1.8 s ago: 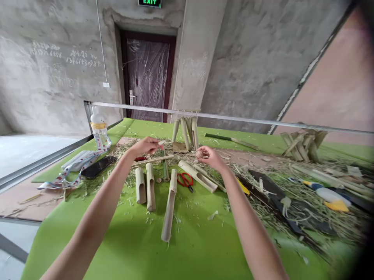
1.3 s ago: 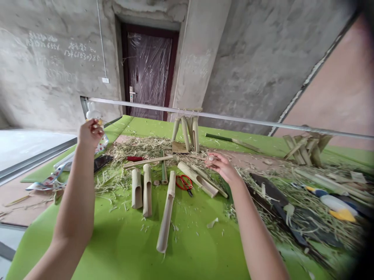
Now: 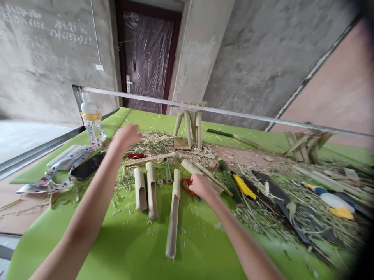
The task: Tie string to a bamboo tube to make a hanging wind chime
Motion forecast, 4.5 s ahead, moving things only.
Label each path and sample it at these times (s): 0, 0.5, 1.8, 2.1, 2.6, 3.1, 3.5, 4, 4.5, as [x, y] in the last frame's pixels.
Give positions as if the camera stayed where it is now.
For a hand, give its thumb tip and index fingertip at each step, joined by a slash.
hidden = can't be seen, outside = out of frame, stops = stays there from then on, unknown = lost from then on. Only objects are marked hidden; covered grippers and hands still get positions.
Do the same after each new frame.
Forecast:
red-handled scissors: [188, 187] [190, 192] hidden [200, 142] [202, 151] [204, 160] stops
piece of thin twine: hidden hidden [178, 149] [170, 144] [123, 112] [146, 132] [163, 145] [178, 151] [188, 152]
left hand: [142, 139]/[140, 138] [179, 167]/[178, 169] [172, 153]/[177, 154] [167, 144]/[170, 145] [125, 105]/[126, 105] unknown
right hand: [194, 185]/[191, 186] [192, 193]/[191, 190] unknown

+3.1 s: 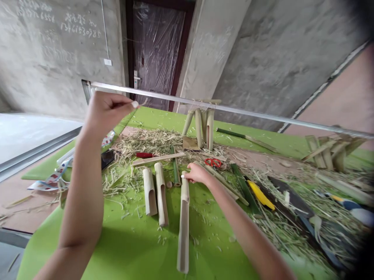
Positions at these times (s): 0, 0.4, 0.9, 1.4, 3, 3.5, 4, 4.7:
piece of thin twine: [159, 132] [176, 147] [192, 154] [205, 156] [174, 141] [171, 141] [168, 140] [169, 137]
short wide notched bamboo tube: [213, 180] [213, 180] [213, 180] [213, 180] [213, 180] [215, 180] [210, 188] [210, 188]
right hand: [182, 177]/[185, 173] [183, 166]/[182, 152] [193, 156]/[194, 154] [208, 166]/[208, 166] [293, 216]/[288, 216] [241, 194]/[237, 184] [241, 186]/[240, 183] [233, 175]/[230, 176]

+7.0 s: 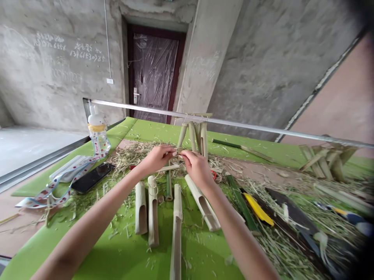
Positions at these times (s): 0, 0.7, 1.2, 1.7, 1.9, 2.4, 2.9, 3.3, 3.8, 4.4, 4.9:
piece of thin twine: [178, 153] [178, 155] [177, 150] [171, 148] [168, 144] [169, 145] [173, 147] [168, 159] [176, 157] stops
left hand: [174, 154]/[177, 157] [173, 154]/[175, 158] [169, 150]/[171, 150] [176, 144]/[178, 151] [173, 139]/[176, 149] [176, 144]/[178, 146] [179, 146]/[181, 145] [169, 139]/[176, 138] [183, 148]/[183, 151] [176, 145]/[174, 147] [173, 143]/[176, 144]
right hand: [182, 156]/[178, 155] [185, 153]/[180, 155] [185, 156]/[183, 155] [176, 158]/[175, 159] [176, 158]/[174, 159] [172, 160]/[169, 160] [170, 163]/[166, 161] [167, 169]/[168, 177] [175, 162]/[172, 164] [173, 161]/[176, 169] [184, 168]/[184, 173]

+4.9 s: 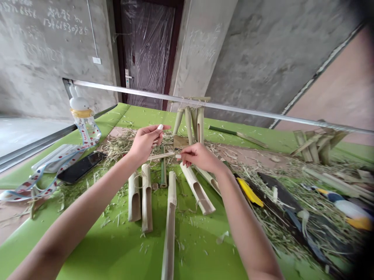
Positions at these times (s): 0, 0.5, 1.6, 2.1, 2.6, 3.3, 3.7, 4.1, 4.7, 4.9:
long notched bamboo tube: [170, 228] [169, 227] [170, 204] [172, 194] [186, 165] [182, 163] [180, 163] [180, 162] [179, 161] [183, 162]
piece of thin twine: [167, 145] [173, 147] [183, 161] [185, 153] [180, 148] [167, 143] [169, 142] [170, 141] [166, 136] [164, 132]
left hand: [165, 128]/[169, 130] [164, 149]/[176, 146] [175, 163]/[176, 170] [172, 159]/[182, 159] [173, 149]/[179, 145] [165, 144]/[166, 147] [166, 142]/[165, 146] [165, 141]/[166, 144] [159, 134]/[161, 137] [156, 131]/[158, 133]
right hand: [178, 156]/[178, 161] [177, 181]/[167, 174] [197, 170]/[186, 159] [194, 164]/[190, 147] [190, 159]/[193, 144] [179, 155]/[176, 136] [179, 153]/[176, 135] [179, 148]/[176, 138] [173, 152]/[173, 140] [177, 148]/[179, 141]

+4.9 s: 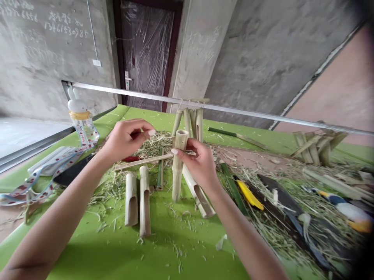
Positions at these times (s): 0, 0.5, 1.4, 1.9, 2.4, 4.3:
long notched bamboo tube: [178, 166] [180, 166] [175, 170] [176, 172] [174, 174] [176, 183]
piece of thin twine: [161, 135] [174, 143] [165, 144] [164, 140] [171, 143] [211, 153]
left hand: [153, 133]/[155, 136] [163, 146]/[167, 148] [158, 142]/[164, 146] [164, 141]/[165, 142] [171, 146]/[176, 142] [160, 150]/[164, 153]

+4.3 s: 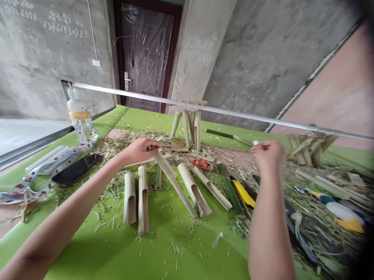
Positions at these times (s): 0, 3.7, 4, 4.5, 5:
long notched bamboo tube: [174, 183] [208, 250] stops
piece of thin twine: [207, 153] [157, 185] [157, 188] [154, 193] [154, 193]
left hand: [159, 151]/[163, 153] [150, 172]/[152, 174] [137, 178]/[147, 177] [130, 185]/[139, 188] [130, 185]/[137, 180]

